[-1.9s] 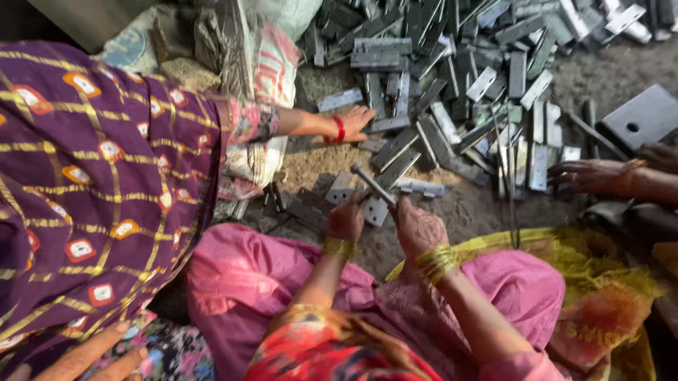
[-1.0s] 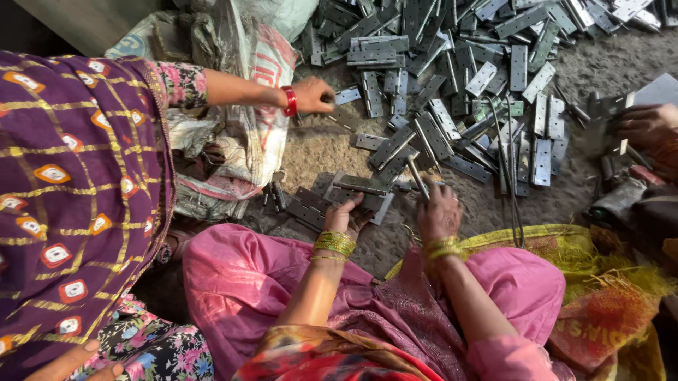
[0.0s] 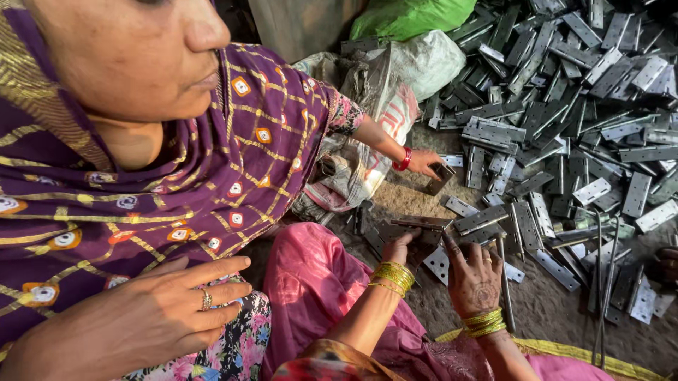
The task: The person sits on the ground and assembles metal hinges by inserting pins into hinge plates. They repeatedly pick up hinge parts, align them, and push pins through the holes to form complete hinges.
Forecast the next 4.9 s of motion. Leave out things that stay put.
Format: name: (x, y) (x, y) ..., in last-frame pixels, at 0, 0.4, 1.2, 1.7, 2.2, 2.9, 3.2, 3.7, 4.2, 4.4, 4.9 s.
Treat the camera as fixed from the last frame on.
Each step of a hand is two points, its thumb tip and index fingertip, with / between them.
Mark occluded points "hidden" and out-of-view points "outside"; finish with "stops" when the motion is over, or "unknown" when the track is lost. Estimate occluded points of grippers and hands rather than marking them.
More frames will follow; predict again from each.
metal rod hammer: (505, 284) (518, 275) (495, 259) (524, 272) (527, 289) (527, 289) (527, 289) (527, 289) (519, 264) (521, 262) (475, 266)
bunch of steel hinges: (421, 224) (451, 251) hidden hidden hidden hidden hidden hidden hidden hidden hidden
steel hinge with pin: hidden hidden (484, 232) (524, 256) (447, 271) (449, 274) (448, 273) (451, 265) (465, 251) (465, 249) (451, 262)
left hand: (413, 231)/(420, 229) (462, 256)/(456, 254) (473, 249)/(467, 226) (497, 271)/(499, 258) (447, 272)/(444, 280) (435, 265)/(437, 268) (448, 269)/(441, 272) (444, 265)/(444, 263) (451, 264)/(457, 246) (448, 264)/(446, 245) (437, 257)/(430, 243)
right hand: (454, 262)/(450, 233) (522, 308)/(527, 309) (495, 276)/(496, 278) (502, 263)/(494, 261) (451, 281)/(442, 291) (465, 279)/(460, 295) (458, 279)/(455, 294) (459, 276)/(455, 283) (521, 294)/(539, 293) (528, 294)/(539, 292) (500, 290)/(502, 289)

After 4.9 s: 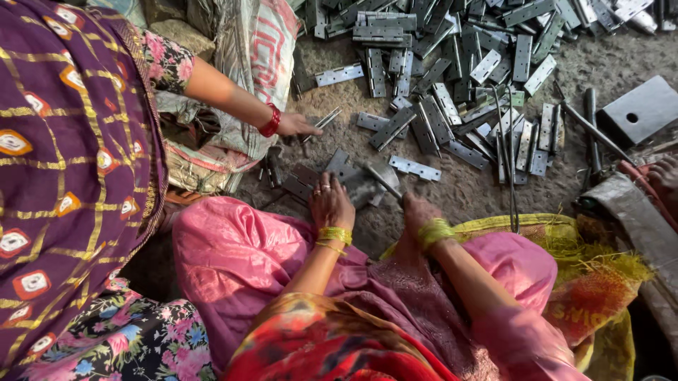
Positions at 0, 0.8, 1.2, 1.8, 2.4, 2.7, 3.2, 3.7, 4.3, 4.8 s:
metal rod hammer: (383, 183) (399, 170) (408, 167) (373, 196) (403, 167) (405, 167) (401, 156) (416, 149) (423, 134) (357, 155)
steel hinge with pin: (360, 188) (368, 185) (347, 184) (343, 193) (316, 188) (318, 190) (363, 182) (352, 152) (358, 174) (354, 181)
dark steel hinge: (300, 184) (300, 184) (300, 184) (300, 184) (304, 196) (308, 191) (353, 183) (342, 160) (354, 177) hidden
left hand: (345, 189)/(335, 177) (370, 206)/(342, 190) (345, 191)/(329, 196) (346, 199)/(323, 197) (324, 197)/(296, 208) (318, 192)/(304, 202) (358, 188)/(357, 190) (356, 174)/(348, 170) (356, 185)/(356, 174) (364, 186)/(353, 172)
right hand: (411, 196)/(413, 195) (409, 190)/(418, 196) (411, 191)/(412, 190) (402, 212)/(406, 209) (407, 187)/(410, 198) (408, 187)/(410, 197) (401, 184)/(397, 189) (414, 176)/(410, 183) (427, 170)/(425, 172) (386, 188)/(393, 186)

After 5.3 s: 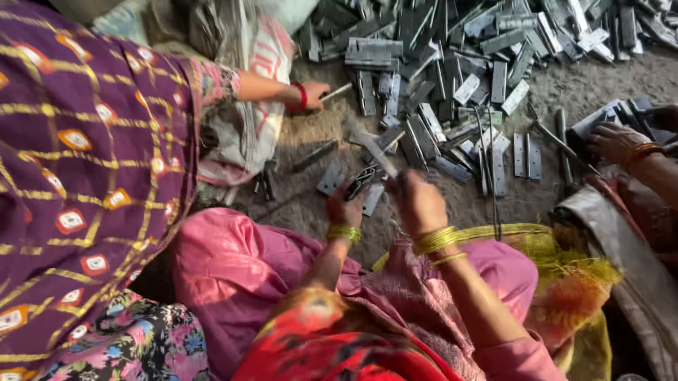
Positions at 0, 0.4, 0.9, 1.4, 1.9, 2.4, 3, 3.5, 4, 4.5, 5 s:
metal rod hammer: (376, 153) (404, 191) (371, 178) (371, 175) (377, 181) (372, 190) (458, 172) (487, 164) (560, 146) (474, 76) (414, 130)
steel hinge with pin: (362, 180) (373, 195) (366, 189) (363, 191) (361, 194) (358, 196) (362, 180) (357, 185) (355, 188) (365, 186) (368, 183)
right hand: (391, 187)/(405, 192) (409, 202)/(421, 199) (410, 201)/(409, 194) (393, 198)/(401, 199) (404, 193)/(412, 196) (385, 211)/(398, 215) (415, 190)/(421, 190) (431, 181)/(432, 177) (437, 160)/(444, 157) (446, 166)/(443, 173) (408, 199)/(412, 201)

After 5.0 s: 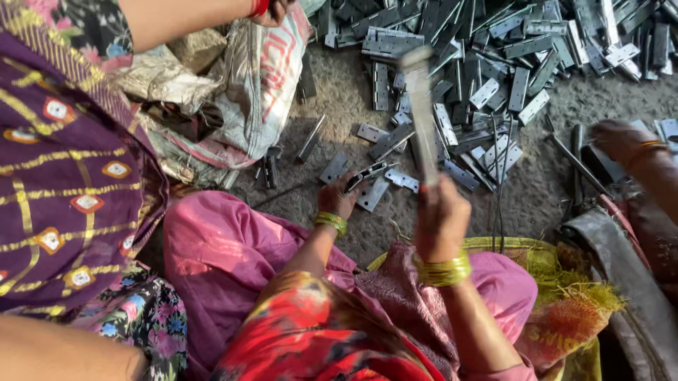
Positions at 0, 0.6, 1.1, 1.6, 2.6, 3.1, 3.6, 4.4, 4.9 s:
metal rod hammer: (422, 122) (459, 170) (427, 182) (525, 115) (466, 181) (463, 182) (460, 183) (471, 178) (471, 178)
steel hinge with pin: (369, 175) (384, 149) (432, 136) (376, 180) (452, 144) (551, 187) stops
dark steel hinge: hidden (359, 163) (391, 154) hidden hidden hidden hidden hidden hidden
steel hinge with pin: hidden hidden hidden hidden hidden hidden (447, 164) (371, 213) (365, 208)
left hand: (357, 188)/(357, 172) (372, 156)/(365, 161) (407, 147)/(400, 144) (359, 197)/(360, 184) (435, 150)/(419, 155) (522, 172)/(519, 161) (442, 162)/(452, 159) (362, 197)/(355, 206) (353, 199)/(355, 201)
right hand: (409, 195)/(412, 198) (456, 191)/(456, 203) (424, 199)/(432, 201) (481, 177)/(473, 176) (445, 191)/(435, 201) (437, 199)/(437, 208) (435, 198)/(456, 202) (372, 211)/(372, 219) (382, 211)/(378, 213)

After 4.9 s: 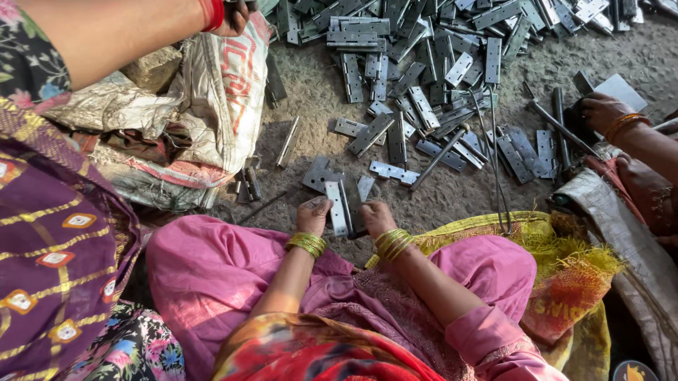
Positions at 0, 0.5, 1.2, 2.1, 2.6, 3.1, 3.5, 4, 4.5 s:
steel hinge with pin: (343, 207) (331, 208) (333, 211) (328, 205) (331, 209) (328, 197) (326, 197) (344, 203) (334, 217)
folded steel hinge: (396, 141) (397, 135) (385, 164) (392, 150) (356, 206) (354, 204) (353, 207) (350, 205) hidden
folded steel hinge: (371, 134) (371, 134) (371, 134) (371, 134) (371, 134) (371, 134) (371, 134) (371, 134) (371, 150)
left hand: (330, 200)/(332, 201) (315, 194)/(316, 195) (317, 200)/(318, 193) (315, 196)/(313, 189) (340, 202)/(335, 195) (347, 199)/(338, 193) (342, 196)/(320, 192) (331, 194)/(332, 196) (334, 209)/(326, 200)
right hand: (360, 207)/(356, 210) (393, 149)/(410, 141) (393, 166)/(407, 166) (377, 161)/(401, 146) (365, 216)/(364, 196) (358, 217)/(361, 198) (363, 214)/(358, 199) (370, 203)/(362, 192) (384, 151)/(380, 135)

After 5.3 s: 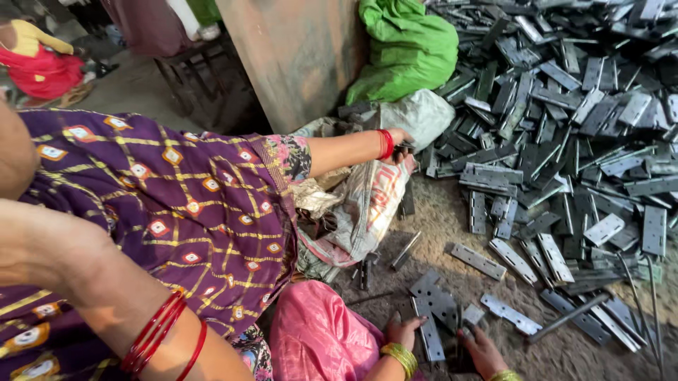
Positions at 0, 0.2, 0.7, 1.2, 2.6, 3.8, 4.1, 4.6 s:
metal rod hammer: (569, 316) (569, 316) (569, 316) (569, 316) (510, 310) (643, 377) (635, 369) (595, 344)
steel hinge with pin: (429, 328) (424, 333) (424, 325) (441, 334) (465, 319) (508, 286) outside outside
folded steel hinge: (462, 344) (450, 338) (446, 332) (460, 344) (492, 318) hidden hidden hidden
shiny steel hinge: (511, 314) (511, 314) (511, 314) (511, 314) (511, 314) (511, 314) (511, 314) (528, 322)
left hand: (420, 314)/(415, 308) (427, 321)/(422, 314) (433, 323)/(427, 315) (436, 338)/(440, 342) (464, 324)/(458, 311) (510, 293)/(484, 281) (639, 299)/(637, 295) (502, 315)/(505, 300)
right hand: (457, 321)/(456, 311) (450, 328)/(449, 319) (451, 341)/(455, 326) (480, 350)/(475, 343) (516, 325)/(515, 315) (620, 377)/outside outside (586, 366)/(568, 368)

